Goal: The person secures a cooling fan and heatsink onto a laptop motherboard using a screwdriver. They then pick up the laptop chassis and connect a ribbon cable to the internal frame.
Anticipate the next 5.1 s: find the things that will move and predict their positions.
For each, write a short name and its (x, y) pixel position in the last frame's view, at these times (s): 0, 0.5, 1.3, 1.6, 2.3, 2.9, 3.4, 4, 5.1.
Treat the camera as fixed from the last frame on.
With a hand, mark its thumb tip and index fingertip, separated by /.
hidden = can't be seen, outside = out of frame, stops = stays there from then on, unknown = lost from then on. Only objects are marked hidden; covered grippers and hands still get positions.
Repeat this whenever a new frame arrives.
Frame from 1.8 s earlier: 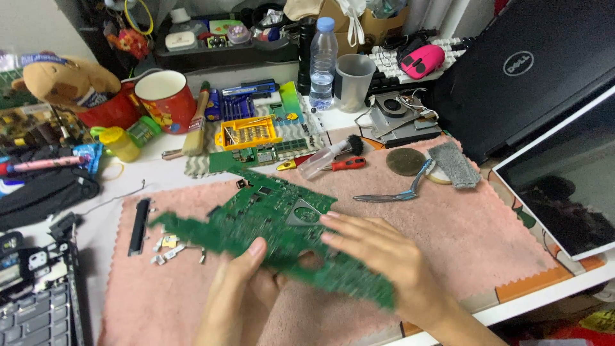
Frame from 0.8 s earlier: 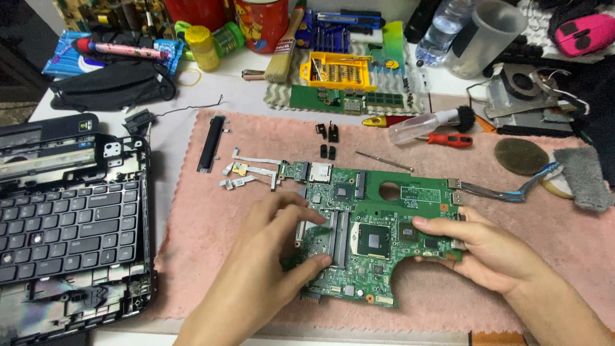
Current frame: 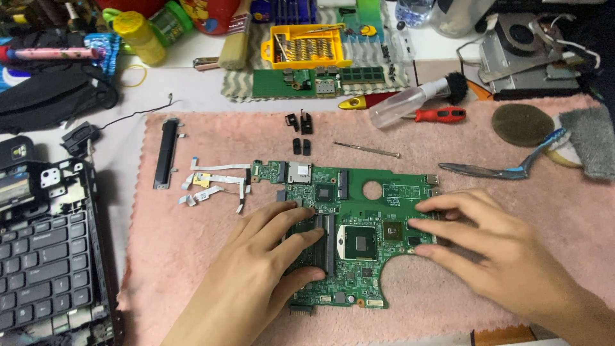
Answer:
green laptop motherboard: (344, 234) (346, 229) (348, 226) (344, 213) (347, 237) stops
cooling fan with copper heatsink: (524, 37) (524, 37) (524, 37) (524, 37) (526, 32) (533, 23) (611, 46) outside (441, 239)
left hand: (324, 275)/(321, 234) (318, 272)/(319, 232) (321, 272)/(321, 228) (292, 235)/(315, 221) (359, 191)/(357, 205) (350, 201)/(357, 211) (364, 199)/(377, 187) (364, 196)/(380, 182) (403, 317)/(389, 233)
right hand: (424, 253)/(411, 224) (417, 250)/(403, 231) (415, 247)/(402, 229) (420, 242)/(408, 230) (529, 44)/(530, 27) (518, 28)/outside (607, 72)/outside outside (489, 217)/(450, 230)

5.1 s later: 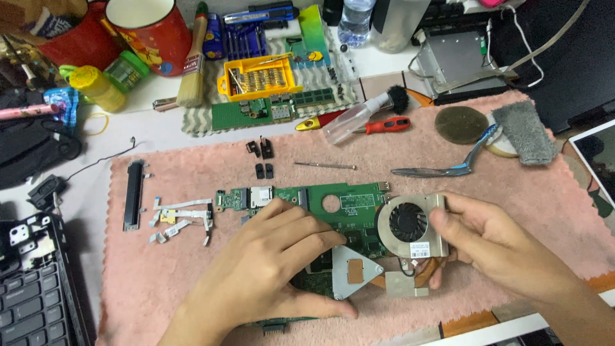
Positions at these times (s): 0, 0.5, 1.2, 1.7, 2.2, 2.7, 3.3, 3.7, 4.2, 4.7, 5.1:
cooling fan with copper heatsink: (402, 238) (416, 236) (386, 273) (391, 274) (385, 278) (376, 278) (368, 276) stops
thin silver screwdriver: (326, 165) (326, 165) (326, 165) (326, 165) (326, 165) (326, 165) (326, 165) (326, 165) (323, 162) (357, 47) (352, 72)
left hand: (356, 318)/(339, 243) (309, 250)/(334, 231) (308, 315)/(299, 211) (316, 304)/(298, 215) (317, 300)/(301, 217) (317, 295)/(309, 230) (322, 278)/(314, 240) (325, 277)/(317, 242) (322, 278)/(314, 240) (322, 277)/(312, 243) (327, 272)/(317, 243)
right hand: (436, 214)/(408, 230) (457, 237)/(408, 226) (420, 322)/(403, 248) (422, 323)/(402, 269) (419, 329)/(398, 279) (400, 322)/(386, 276) (395, 313)/(378, 278) (391, 154)/(384, 147) (329, 169)/(331, 159) (355, 70)/(347, 21) (354, 79)/(355, 71)

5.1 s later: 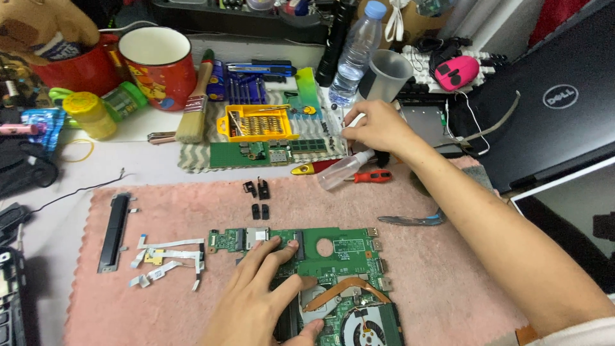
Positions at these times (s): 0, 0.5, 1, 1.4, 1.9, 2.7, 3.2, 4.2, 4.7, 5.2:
small clear spray bottle: (343, 170) (346, 170) (371, 139) (384, 123) (391, 129) (376, 136) hidden hidden hidden hidden
red-handled screwdriver: (371, 177) (371, 177) (371, 177) (371, 177) (371, 177) (378, 181) (383, 304) (358, 314) (347, 308) hidden
left hand: (325, 320)/(311, 290) (324, 322)/(311, 288) (323, 321)/(309, 289) (321, 321)/(310, 289) (321, 322)/(312, 289) (325, 330)/(317, 291) (322, 332)/(318, 293) stops
right hand: (345, 136)/(345, 129) (374, 150)/(367, 140) (391, 131)/(383, 115) (385, 121)/(385, 83) (402, 118)/(397, 108) (383, 189)/(377, 171) (390, 307)/(374, 297) (368, 322)/(371, 312) (348, 315)/(345, 299) (349, 301)/(350, 295)

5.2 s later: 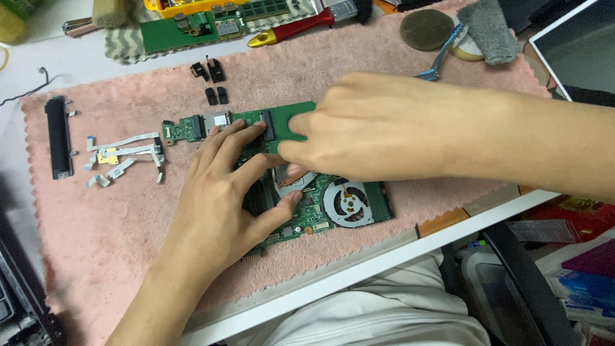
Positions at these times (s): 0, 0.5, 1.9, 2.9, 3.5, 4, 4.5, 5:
left hand: (295, 198)/(282, 161) (295, 196)/(284, 159) (296, 195)/(282, 159) (299, 185)/(280, 170) (297, 193)/(279, 170) (296, 193)/(274, 173) (295, 192)/(277, 170) (289, 213)/(251, 147)
right hand: (315, 157)/(316, 151) (309, 161)/(319, 152) (342, 155)/(317, 168) (331, 151)/(333, 158) (340, 144)/(323, 161) (343, 148)/(338, 163) (335, 154)/(330, 156) (285, 150)/(275, 139)

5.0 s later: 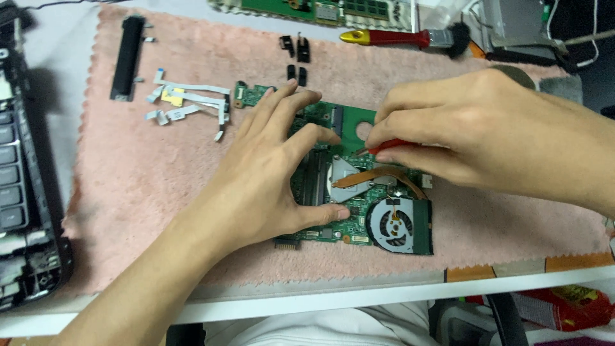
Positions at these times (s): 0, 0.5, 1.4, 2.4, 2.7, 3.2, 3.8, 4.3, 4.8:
red-handled screwdriver: (386, 146) (350, 146) (345, 145) (345, 141) (343, 142) (345, 148) hidden hidden (348, 143)
left hand: (348, 219)/(335, 142) (329, 216)/(324, 150) (330, 213)/(325, 155) (330, 218)/(329, 147) (332, 213)/(328, 149) (332, 214)/(330, 150) (332, 212)/(334, 138) (330, 210)/(332, 139) (332, 212)/(331, 148)
right hand: (379, 159)/(370, 144) (357, 162)/(345, 147) (375, 141)/(350, 150) (339, 157)/(350, 132) (347, 150)/(358, 140) (359, 145)/(355, 149) (362, 145)/(359, 151) (363, 147)/(356, 149) (355, 154)/(351, 149)

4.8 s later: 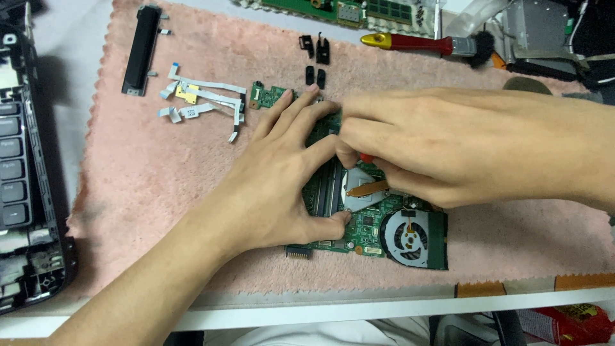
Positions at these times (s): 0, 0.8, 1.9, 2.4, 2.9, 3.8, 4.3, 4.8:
left hand: (344, 227)/(347, 160) (341, 236)/(334, 153) (345, 238)/(342, 163) (348, 237)/(346, 157) (347, 236)/(343, 160) (332, 238)/(345, 170) (337, 197)/(345, 171) (343, 211)/(343, 172)
right hand: (373, 169)/(369, 164) (358, 164)/(358, 142) (356, 159)/(388, 145) (351, 158)/(389, 136) (354, 165)/(391, 151) (414, 207)/(365, 204) (355, 228)/(387, 208) (347, 232)/(376, 208)

